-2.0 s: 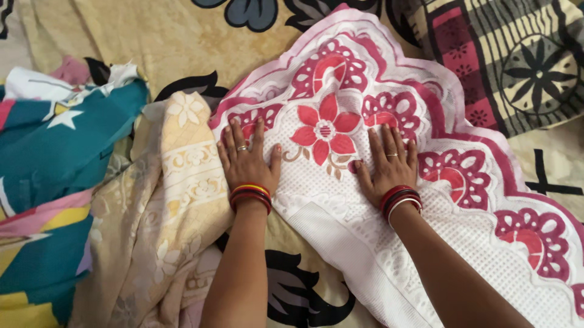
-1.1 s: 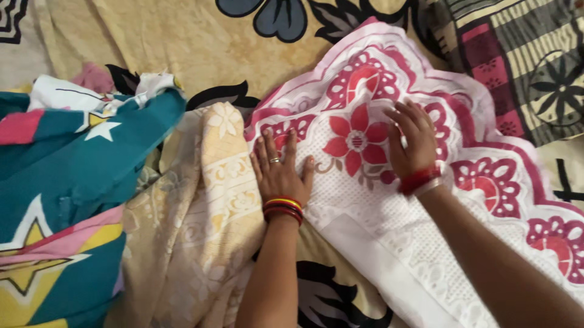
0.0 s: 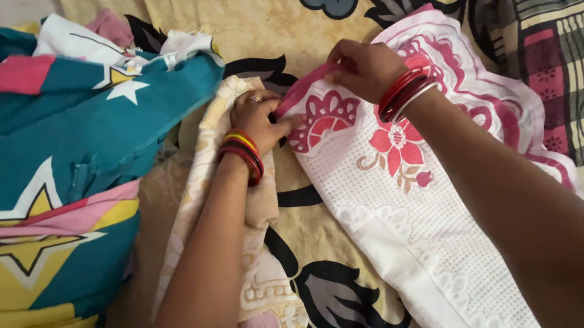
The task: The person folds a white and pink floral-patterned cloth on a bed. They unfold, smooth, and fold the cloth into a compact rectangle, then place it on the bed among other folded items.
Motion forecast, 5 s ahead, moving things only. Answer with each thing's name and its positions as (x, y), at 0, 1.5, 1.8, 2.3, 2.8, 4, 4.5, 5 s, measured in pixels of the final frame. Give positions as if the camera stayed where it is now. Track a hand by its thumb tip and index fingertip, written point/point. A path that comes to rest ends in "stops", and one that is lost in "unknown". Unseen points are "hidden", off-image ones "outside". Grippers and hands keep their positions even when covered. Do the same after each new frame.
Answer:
white and pink floral cloth: (447, 200) (448, 209) (448, 202) (445, 202) (449, 211) (449, 238) (456, 229) (456, 224)
left hand: (300, 124)/(280, 112) (290, 124)/(278, 119) (291, 122)/(278, 119) (290, 120)/(280, 121) (285, 119)/(274, 118) (417, 173)/(422, 142) (416, 171)/(422, 140) (439, 159)/(438, 123)
right hand: (331, 86)/(337, 67) (424, 52)/(433, 45) (417, 49)/(425, 37) (422, 36)/(423, 34) (402, 100)/(415, 72) (484, 101)/(488, 100) (434, 96)/(445, 93) (451, 82)/(455, 73)

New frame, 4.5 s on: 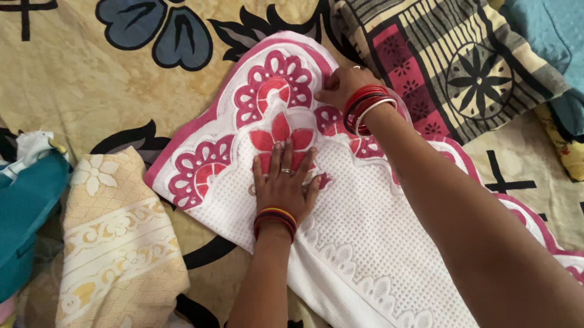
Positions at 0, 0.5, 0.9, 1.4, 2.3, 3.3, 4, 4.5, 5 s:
white and pink floral cloth: (383, 223) (379, 220) (377, 224) (377, 224) (395, 233) (388, 232) (400, 268) (394, 270) (445, 327)
left hand: (318, 180)/(312, 147) (330, 163)/(318, 127) (329, 164)/(314, 124) (327, 159)/(314, 123) (326, 158)/(315, 124) (327, 154)/(314, 120) (216, 215)/(188, 209) (172, 185)/(147, 182) outside/(376, 289)
right hand: (319, 96)/(333, 90) (331, 78)/(333, 68) (315, 137)/(315, 101) (342, 178)/(354, 133) (365, 104)/(384, 89) (396, 176)/(420, 141) outside outside outside

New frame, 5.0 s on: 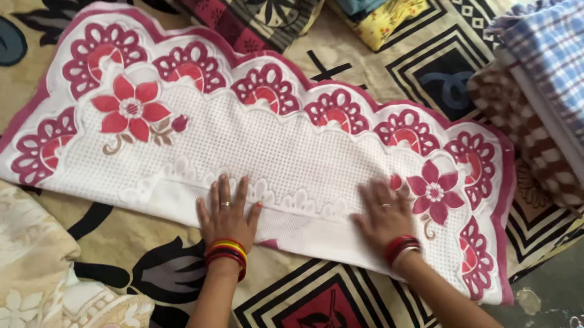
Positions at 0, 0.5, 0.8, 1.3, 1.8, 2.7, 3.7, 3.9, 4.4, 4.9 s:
white and pink floral cloth: (278, 164) (278, 164) (278, 164) (274, 173) (291, 182) (232, 311) (268, 100) (282, 79) outside (310, 201)
left hand: (259, 206)/(244, 177) (337, 226)/(326, 195) (292, 245)/(264, 240) (277, 240)/(278, 238) (254, 252)/(256, 246) unknown
right hand: (353, 217)/(362, 188) (334, 214)/(334, 183) (321, 147)/(322, 118) (304, 117)/(317, 98) (319, 101)/(328, 95) unknown

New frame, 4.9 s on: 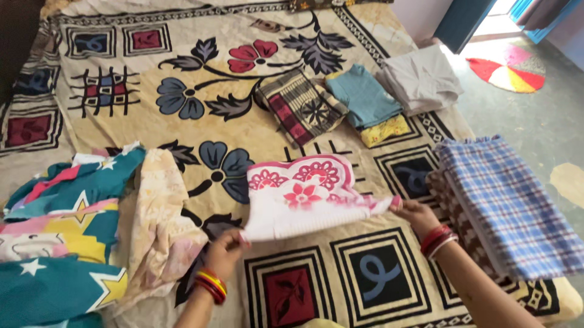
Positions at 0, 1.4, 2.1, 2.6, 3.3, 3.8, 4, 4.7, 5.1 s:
white and pink floral cloth: (306, 200) (312, 225) (314, 219) (314, 219) (314, 219) (314, 219) (314, 219) (313, 213) (312, 214)
left hand: (248, 243)/(246, 238) (277, 303)/(269, 309) (295, 266)/(276, 247) (310, 239)/(303, 216) (293, 209)/(283, 194) (280, 196)/(266, 182) (284, 179)/(275, 166) (278, 156)/(276, 154) (279, 156)/(274, 150)
right hand: (393, 208)/(391, 208) (392, 277)/(399, 281) (349, 258)/(363, 237) (315, 239)/(319, 218) (316, 206)/(319, 189) (333, 169)/(341, 155) (320, 164)/(322, 148) (298, 156)/(297, 145) (299, 158)/(302, 143)

